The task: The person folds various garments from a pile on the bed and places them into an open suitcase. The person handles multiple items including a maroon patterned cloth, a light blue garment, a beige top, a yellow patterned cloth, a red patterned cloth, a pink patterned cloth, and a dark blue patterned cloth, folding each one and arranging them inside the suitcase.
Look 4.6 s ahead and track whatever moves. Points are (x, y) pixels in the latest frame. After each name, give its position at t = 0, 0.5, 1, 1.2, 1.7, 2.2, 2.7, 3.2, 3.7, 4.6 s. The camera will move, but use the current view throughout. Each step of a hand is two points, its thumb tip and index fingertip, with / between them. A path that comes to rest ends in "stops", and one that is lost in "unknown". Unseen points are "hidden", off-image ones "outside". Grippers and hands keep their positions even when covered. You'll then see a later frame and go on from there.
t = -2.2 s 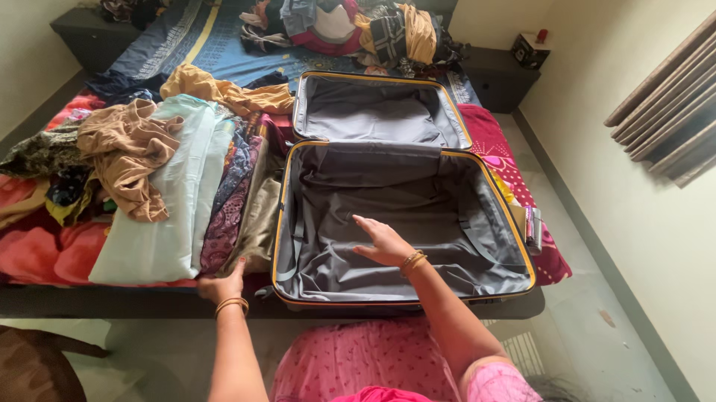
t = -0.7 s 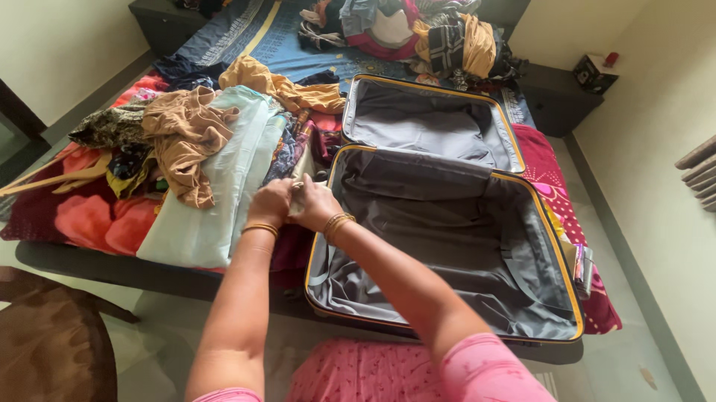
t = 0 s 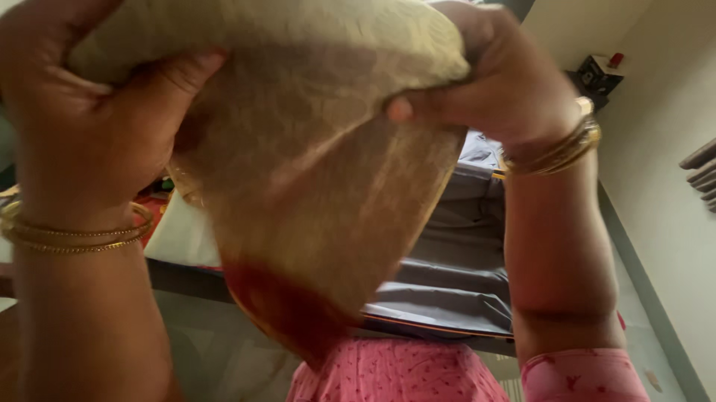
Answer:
beige cloth with maroon and gold border: (308, 168) (355, 160) (391, 147) (417, 123) (384, 248) (384, 264) (381, 268) (397, 276) (389, 274) (392, 283)
left hand: (197, 44)/(190, 16) (257, 25)/(281, 12) outside (358, 71)/(370, 52) (358, 255)/(362, 256) (383, 263)/(387, 258) (388, 291)/(383, 286) (398, 306)/(385, 284) (388, 314)/(385, 280) (383, 323)/(382, 290)
right hand: (389, 98)/(368, 45) (449, 29)/(424, 17) outside (511, 52)/(516, 51) (413, 264)/(407, 256) (405, 303)/(411, 290) (401, 312)/(403, 282) (406, 275)/(399, 283) (401, 312)/(410, 292) (402, 313)/(396, 292)

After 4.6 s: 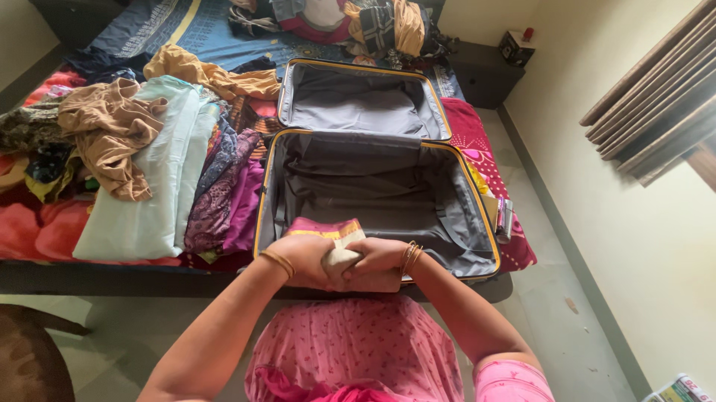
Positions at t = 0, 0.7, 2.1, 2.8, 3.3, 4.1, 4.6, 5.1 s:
beige cloth with maroon and gold border: (336, 252) (338, 250) (340, 253) (336, 218) (336, 224) (331, 221) (322, 213) (305, 217)
left hand: (328, 290)/(327, 260) (327, 278)/(327, 258) (322, 271)/(332, 242) (343, 229)/(325, 220) (316, 205)/(330, 202) (306, 213)/(318, 200) (321, 192)/(301, 179) (309, 185)/(298, 181)
right hand: (346, 279)/(341, 261) (348, 278)/(340, 260) (346, 274)/(338, 242) (342, 228)/(359, 210) (333, 232)/(328, 221) (373, 184)/(340, 187) (321, 230)/(322, 187) (303, 224)/(313, 203)

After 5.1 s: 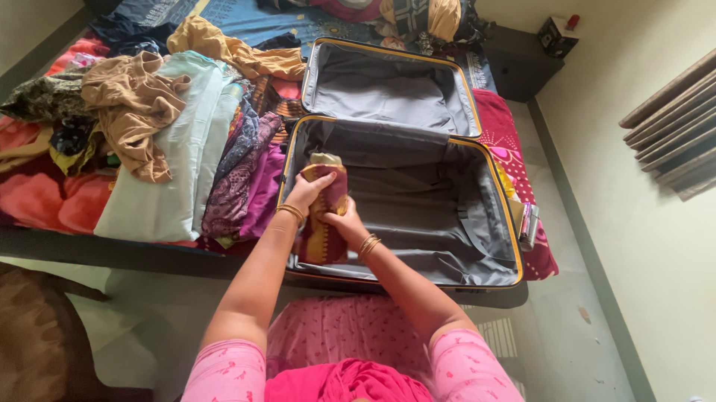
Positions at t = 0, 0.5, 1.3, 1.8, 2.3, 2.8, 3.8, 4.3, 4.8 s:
beige cloth with maroon and gold border: (324, 210) (315, 229) (313, 229) (310, 230) (305, 235) stops
light blue garment: (179, 156) (179, 156) (179, 156) (181, 148) (190, 133) (211, 112) (373, 151) (379, 223) (373, 230)
left hand: (331, 174)/(320, 168) (316, 229)/(318, 218) (281, 181)/(285, 177) (204, 194)/(147, 171) (198, 172)/(193, 172) (247, 164)/(222, 128) (353, 60)/(346, 44) (351, 228)/(358, 206) (360, 212)/(359, 203)
right hand: (321, 216)/(333, 194) (291, 243)/(308, 224) (311, 248)/(321, 229) (310, 209)/(310, 202) (221, 178)/(222, 169) (269, 125)/(267, 120) (406, 59)/(408, 39) (384, 233)/(381, 220) (370, 225)/(367, 179)

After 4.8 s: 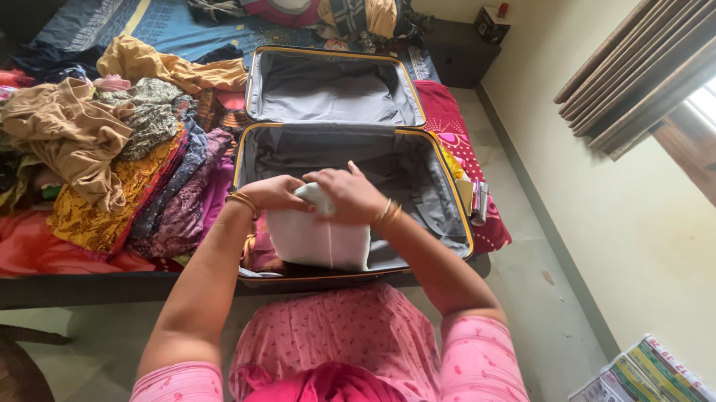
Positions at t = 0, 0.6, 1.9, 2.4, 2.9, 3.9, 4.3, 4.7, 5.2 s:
light blue garment: (321, 229) (319, 226) (318, 233) (338, 236) (329, 236) (312, 203) (317, 211) (307, 207) (305, 220)
left hand: (311, 212)/(311, 204) (311, 232)/(304, 220) (312, 252)/(315, 230) (314, 243)/(327, 212) (309, 250)/(327, 203) (299, 195)/(325, 193) (294, 207)/(308, 198) (275, 210)/(307, 197) (269, 211)/(301, 199)
right hand: (322, 224)/(312, 179) (319, 230)/(321, 210) (327, 262)/(324, 214) (327, 240)/(328, 225) (330, 240)/(335, 218) (312, 215)/(331, 197) (305, 214)/(310, 207) (296, 234)/(325, 187) (311, 224)/(306, 205)

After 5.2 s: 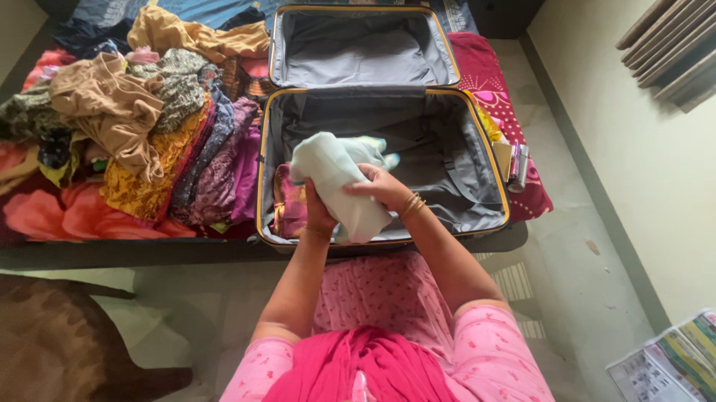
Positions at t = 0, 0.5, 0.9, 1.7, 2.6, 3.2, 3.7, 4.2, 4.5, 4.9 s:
light blue garment: (341, 184) (352, 188) (348, 178) (343, 194) (335, 203) stops
tan brown garment: (107, 108) (107, 108) (107, 108) (107, 108) (107, 108) (104, 107) (191, 111) (271, 77) (327, 105) (352, 88)
left hand: (305, 178)/(335, 166) (324, 173)/(343, 165) (320, 164)/(343, 162) (342, 199)/(316, 172) (300, 160)/(297, 160) (153, 147)/(100, 144) (234, 116)/(237, 120) (264, 92)/(274, 98) (302, 102)/(318, 90) (316, 79)/(331, 60)
right hand: (347, 189)/(341, 170) (370, 153)/(353, 158) (349, 198)/(360, 171) (321, 217)/(343, 198) (325, 171)/(328, 162) (303, 176)/(303, 169) (278, 148)/(283, 123) (347, 142)/(328, 106) (379, 108)/(371, 87) (379, 134)/(375, 95)

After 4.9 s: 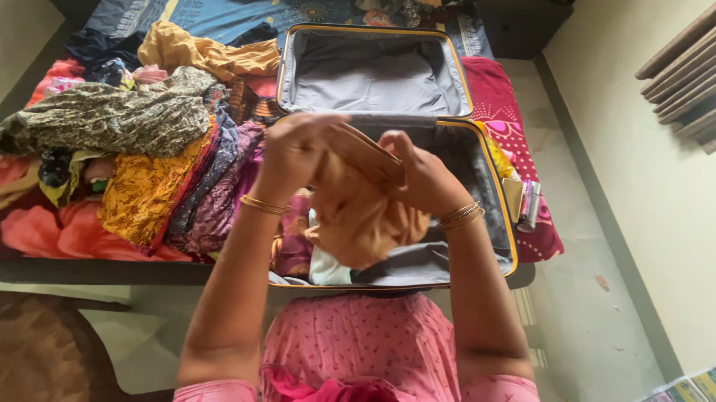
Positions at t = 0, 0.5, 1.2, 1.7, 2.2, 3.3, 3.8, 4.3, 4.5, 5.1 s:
tan brown garment: (360, 199) (345, 180) (358, 180) (340, 185) (337, 209) (331, 221) (327, 221) (329, 220) (328, 225) (326, 243)
left hand: (324, 129)/(342, 115) (293, 144)/(291, 133) (362, 169)/(350, 129) (332, 113)/(338, 98) (347, 230)/(341, 219) (328, 247)/(329, 222) (328, 262)/(326, 242) (323, 259)/(325, 246) (328, 250)/(335, 248) (321, 259)/(328, 249)
right hand: (388, 187)/(387, 147) (440, 186)/(441, 163) (371, 160)/(365, 132) (349, 176)/(350, 153) (362, 262)/(346, 195) (339, 255)/(335, 231) (332, 268)/(329, 232) (333, 255)/(334, 235) (334, 258)/(335, 244) (329, 278)/(322, 244)

